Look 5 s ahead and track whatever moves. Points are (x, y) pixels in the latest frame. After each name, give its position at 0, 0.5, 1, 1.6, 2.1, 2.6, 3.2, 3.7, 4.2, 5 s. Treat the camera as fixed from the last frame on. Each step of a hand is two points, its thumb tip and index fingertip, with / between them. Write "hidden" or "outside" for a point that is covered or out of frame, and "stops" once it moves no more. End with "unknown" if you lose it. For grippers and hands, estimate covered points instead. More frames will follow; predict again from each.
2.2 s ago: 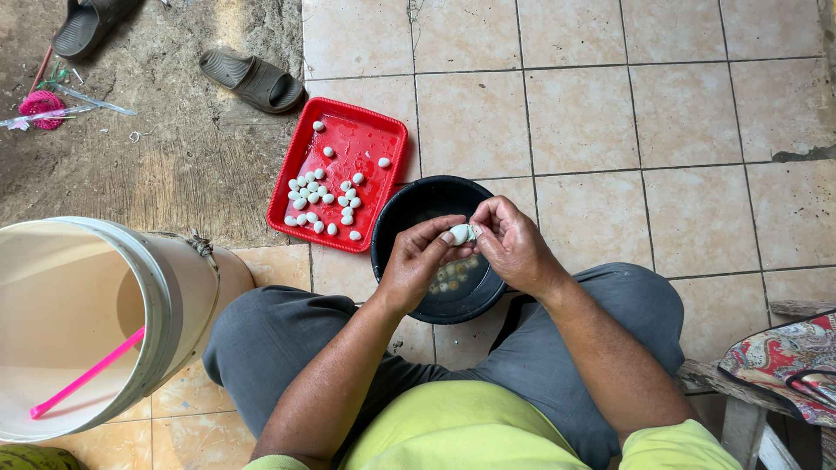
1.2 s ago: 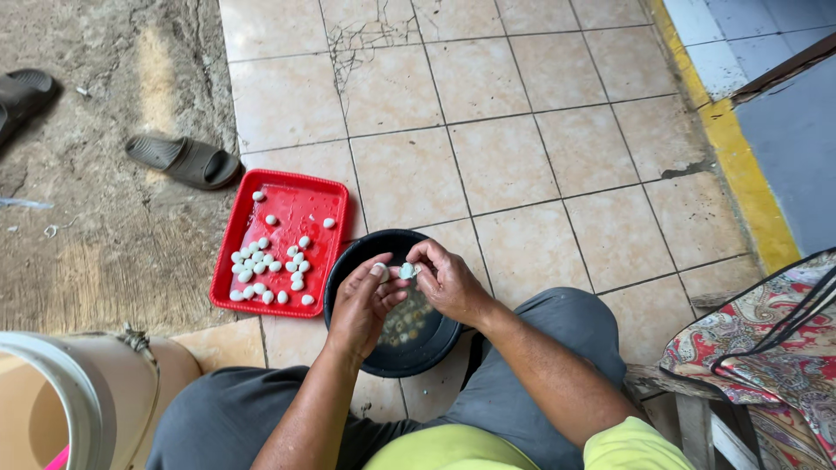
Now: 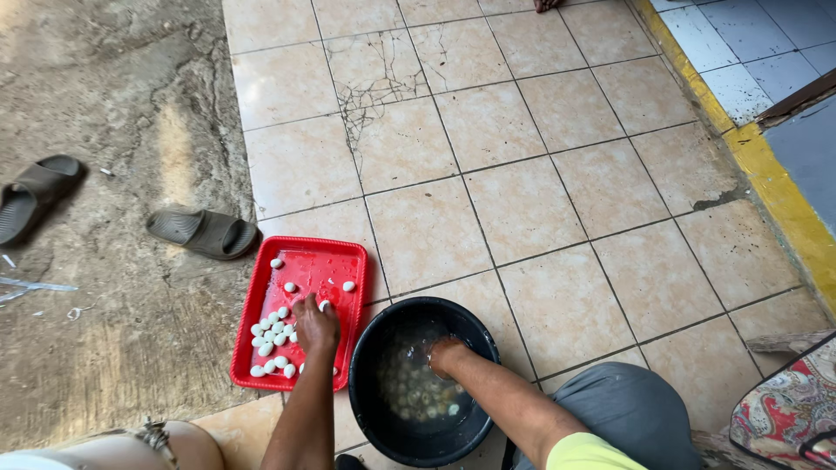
left hand: (329, 296)/(312, 284) (425, 352)/(426, 336) (441, 378)/(438, 348) (440, 393)/(441, 371) (451, 394)/(446, 374) (460, 382)/(455, 367) (462, 395)/(459, 376) (463, 393)/(458, 377) (464, 388)/(458, 370) (435, 382)/(427, 366)
right hand: (430, 359)/(416, 344) (439, 404)/(432, 378) (430, 405)/(422, 397) (395, 421)/(381, 391) (386, 431)/(376, 389) (368, 422)/(353, 399) (391, 419)/(379, 390) (403, 420)/(390, 395) (378, 409)/(365, 384) (373, 445)/(356, 423)

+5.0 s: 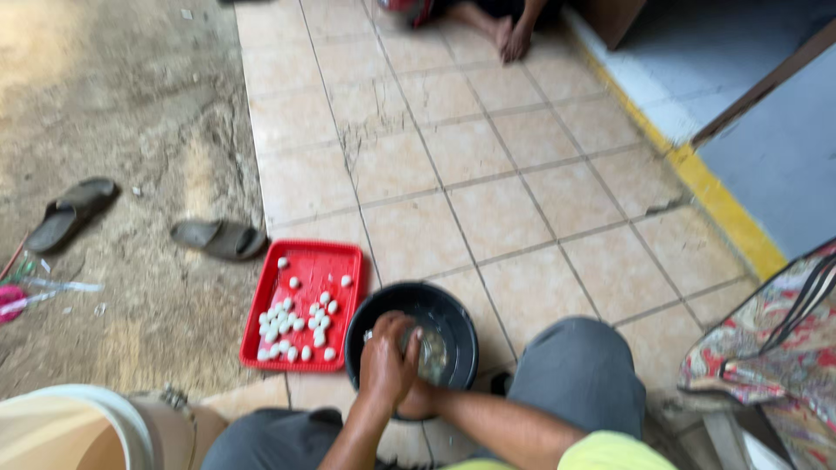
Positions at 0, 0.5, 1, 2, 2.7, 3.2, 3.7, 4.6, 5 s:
quail egg: hidden (412, 313) (409, 319) (399, 318) (406, 323) (409, 330) (407, 329) (411, 330) (414, 331)
left hand: (417, 332)/(411, 322) (411, 331)/(409, 312) (409, 330)/(405, 316) (398, 325)/(395, 310) (409, 329)/(406, 309) (415, 338)/(412, 319) (399, 329)/(410, 314) (415, 338)/(411, 322) (413, 334)/(413, 321)
right hand: (367, 401)/(352, 385) (414, 313)/(411, 306) (418, 319)/(410, 315) (412, 319)/(405, 315) (419, 322)/(415, 314) (419, 326)/(417, 315) stops

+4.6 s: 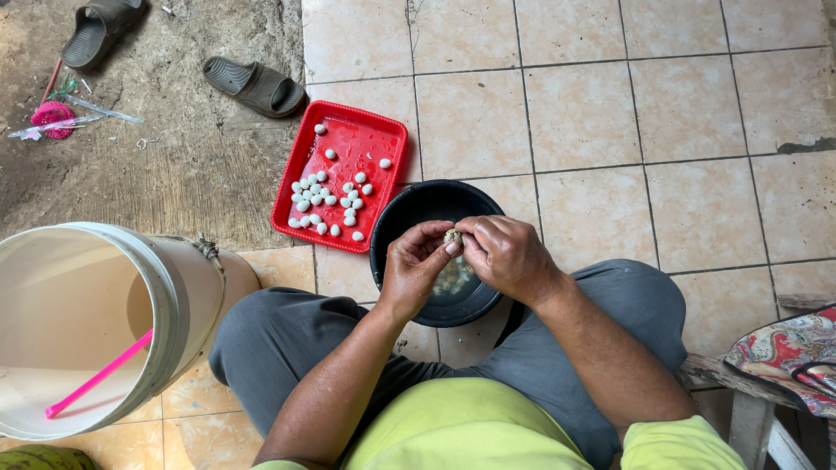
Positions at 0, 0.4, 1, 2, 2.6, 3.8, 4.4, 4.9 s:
left hand: (454, 246)/(453, 226) (452, 242)/(456, 227) (440, 236)/(453, 223) (463, 238)/(459, 222) (437, 234)/(440, 213) (451, 246)/(449, 229) (442, 244)/(443, 220) (444, 251)/(453, 226)
right hand: (464, 239)/(463, 228) (467, 234)/(467, 226) (480, 227)/(474, 224) (472, 221)/(468, 217) (464, 234)/(463, 223) (466, 227)/(466, 218) (466, 229)/(459, 221) (460, 230)/(458, 216)

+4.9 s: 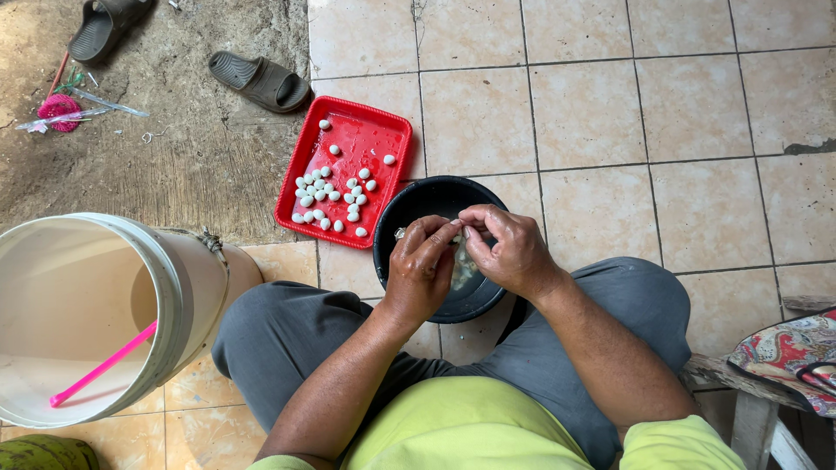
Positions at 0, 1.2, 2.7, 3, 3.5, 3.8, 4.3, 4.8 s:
quail egg: (457, 235) (440, 224) (452, 231) (448, 227) (445, 229) (448, 232) stops
left hand: (448, 249)/(459, 223) (434, 230)/(441, 210) (435, 225)/(454, 215) (441, 225)/(455, 211) (446, 231)/(453, 213) (448, 233)/(456, 215) (451, 233)/(454, 218) (460, 244)/(459, 222)
right hand: (465, 228)/(463, 214) (486, 210)/(479, 204) (468, 230)/(468, 222) (475, 231)/(467, 227) (456, 236)/(454, 224) (464, 229)/(460, 223) (477, 223)/(473, 215) (466, 232)/(462, 224)

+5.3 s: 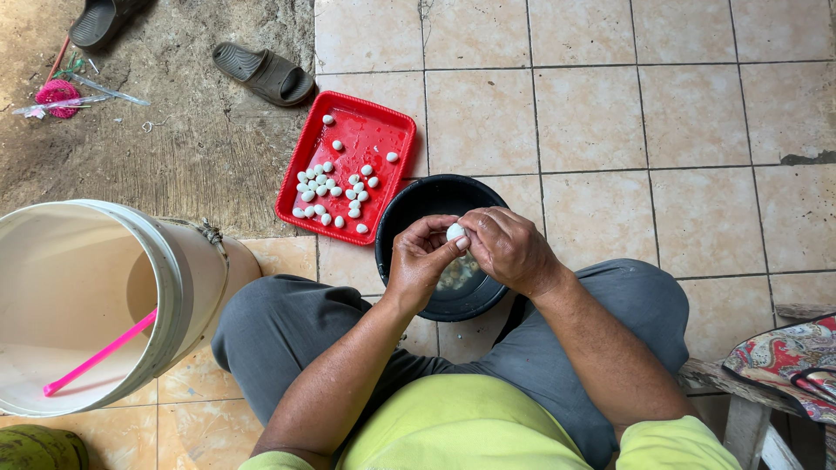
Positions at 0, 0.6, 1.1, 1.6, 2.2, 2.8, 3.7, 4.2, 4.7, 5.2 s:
quail egg: (456, 234) (459, 231) (448, 224) (450, 226) (453, 224) (455, 230) (450, 221) (395, 182) (361, 148) (329, 115)
left hand: (464, 241)/(461, 222) (457, 232)/(466, 217) (442, 222)/(455, 209) (453, 234)/(447, 212) (451, 230)/(452, 212) (461, 236)/(455, 222) (441, 224)/(449, 210) (405, 176)/(401, 168) (334, 171)/(320, 171) (444, 150)/(450, 137)
right hand: (469, 232)/(466, 220) (473, 222)/(476, 213) (491, 209)/(482, 202) (464, 230)/(462, 219) (472, 218)/(469, 212) (471, 229)/(464, 217) (462, 231)/(462, 218) (450, 238)/(452, 230) (467, 233)/(461, 228) (443, 234)/(440, 229)

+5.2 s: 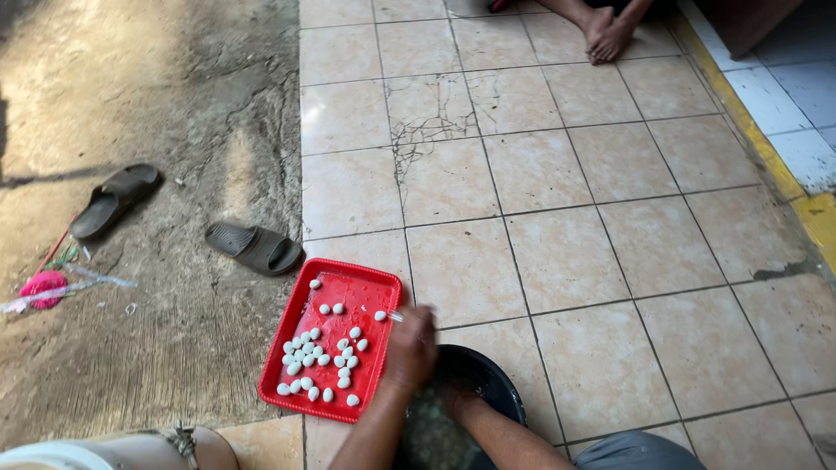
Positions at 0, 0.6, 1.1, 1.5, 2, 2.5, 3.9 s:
left hand: (428, 319)/(432, 307) (443, 409)/(440, 402) (444, 433)/(442, 426) (454, 435)/(466, 410) (464, 424)/(469, 405) (469, 417)/(470, 406) (455, 429)/(458, 420)
right hand: (436, 394)/(433, 386) (455, 429)/(449, 397) (441, 444)/(433, 430) outside/(394, 465) (431, 459)/(423, 438) (419, 440)/(413, 423) (407, 454)/(398, 422)

